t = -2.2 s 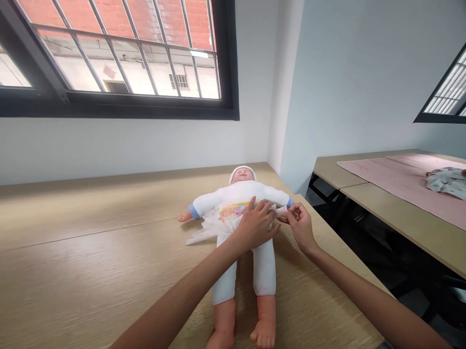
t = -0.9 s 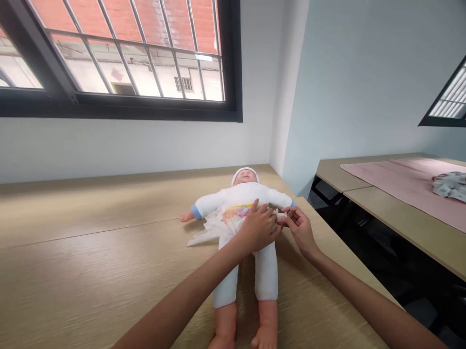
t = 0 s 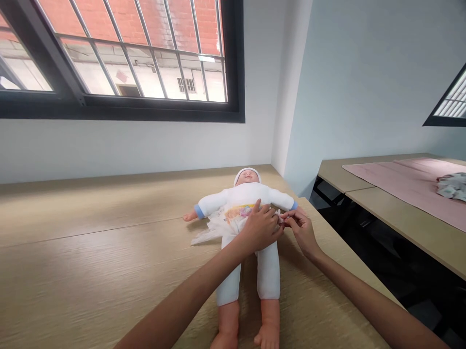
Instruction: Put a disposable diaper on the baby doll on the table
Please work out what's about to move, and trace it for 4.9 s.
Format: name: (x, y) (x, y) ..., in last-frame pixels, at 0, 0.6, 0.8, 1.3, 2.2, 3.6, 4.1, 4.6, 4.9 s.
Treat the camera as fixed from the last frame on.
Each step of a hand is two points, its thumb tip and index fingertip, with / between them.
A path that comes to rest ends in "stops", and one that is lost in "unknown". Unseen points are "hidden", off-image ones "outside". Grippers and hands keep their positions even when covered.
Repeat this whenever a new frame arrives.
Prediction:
left hand: (282, 225)/(277, 225) (283, 225)/(276, 225) (282, 225)/(277, 225) (283, 225)/(277, 225) (283, 226)/(276, 226) (293, 230)/(283, 232) (294, 236)/(285, 232) stops
right hand: (285, 217)/(283, 219) (285, 217)/(283, 219) (285, 217)/(283, 219) (285, 218)/(282, 219) (285, 218)/(284, 219) (285, 210)/(289, 204) (279, 211)/(283, 208) (277, 211)/(273, 205) (284, 208)/(273, 204)

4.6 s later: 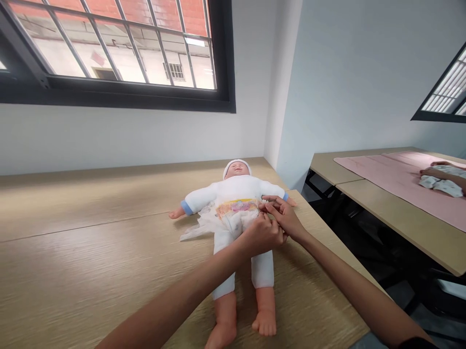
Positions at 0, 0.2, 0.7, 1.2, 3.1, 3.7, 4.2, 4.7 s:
left hand: (284, 231)/(274, 225) (285, 232)/(274, 226) (291, 232)/(267, 209) (288, 230)/(265, 205) (211, 216)/(202, 218) (211, 208)/(204, 213) (233, 210)/(221, 212) (236, 209)/(230, 209)
right hand: (267, 204)/(262, 199) (273, 201)/(262, 198) (290, 194)/(280, 195) (283, 202)/(279, 207) (215, 202)/(220, 206) (223, 196)/(221, 190) (225, 195)/(222, 189) (226, 188)/(224, 184)

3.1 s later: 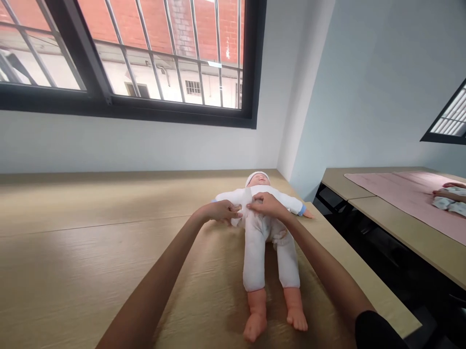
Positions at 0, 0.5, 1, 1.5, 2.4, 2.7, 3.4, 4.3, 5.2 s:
white disposable diaper with colorful print: (260, 219) (264, 217) (267, 222) stops
left hand: (246, 217)/(235, 219) (249, 210)/(241, 215) (265, 213)/(254, 215) (269, 213)/(261, 213) (265, 208)/(258, 208) (265, 211)/(261, 207) (268, 210)/(263, 207) (266, 210)/(261, 206) (269, 209)/(260, 212)
right hand: (248, 206)/(252, 210) (254, 201)/(252, 196) (255, 200)/(252, 195) (257, 194)/(255, 190) (257, 198)/(243, 199) (265, 200)/(259, 203) (265, 211)/(262, 206) (267, 206)/(260, 199) (277, 207)/(281, 207)

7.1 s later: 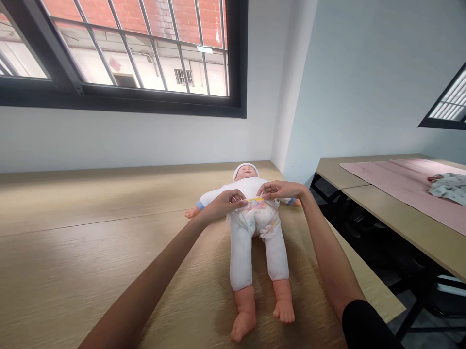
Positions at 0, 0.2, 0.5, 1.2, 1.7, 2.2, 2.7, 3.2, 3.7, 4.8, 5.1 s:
left hand: (252, 202)/(243, 207) (251, 203)/(244, 206) (251, 203)/(245, 206) (250, 203)/(245, 206) (251, 202)/(244, 206) (250, 202)/(252, 200) stops
right hand: (263, 199)/(258, 198) (263, 196)/(259, 194) (263, 199)/(258, 196) (263, 197)/(259, 194) (259, 198)/(249, 186) (259, 198)/(245, 187) (260, 198)/(246, 190) (261, 196)/(249, 189) (261, 198)/(249, 190) (263, 197)/(254, 191) (265, 192)/(256, 188)

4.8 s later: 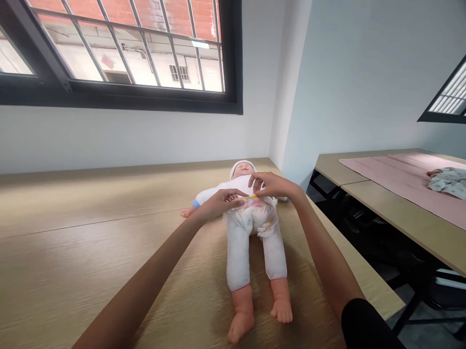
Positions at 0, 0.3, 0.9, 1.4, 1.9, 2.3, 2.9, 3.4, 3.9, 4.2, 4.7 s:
right hand: (260, 195)/(250, 189) (261, 190)/(252, 186) (259, 194)/(249, 189) (257, 193)/(247, 188) (261, 199)/(261, 196) (257, 192)/(258, 194) (257, 191)/(256, 191) (256, 191)/(257, 191) (256, 191)/(255, 192) (256, 190)/(256, 191) (255, 191)/(260, 193)

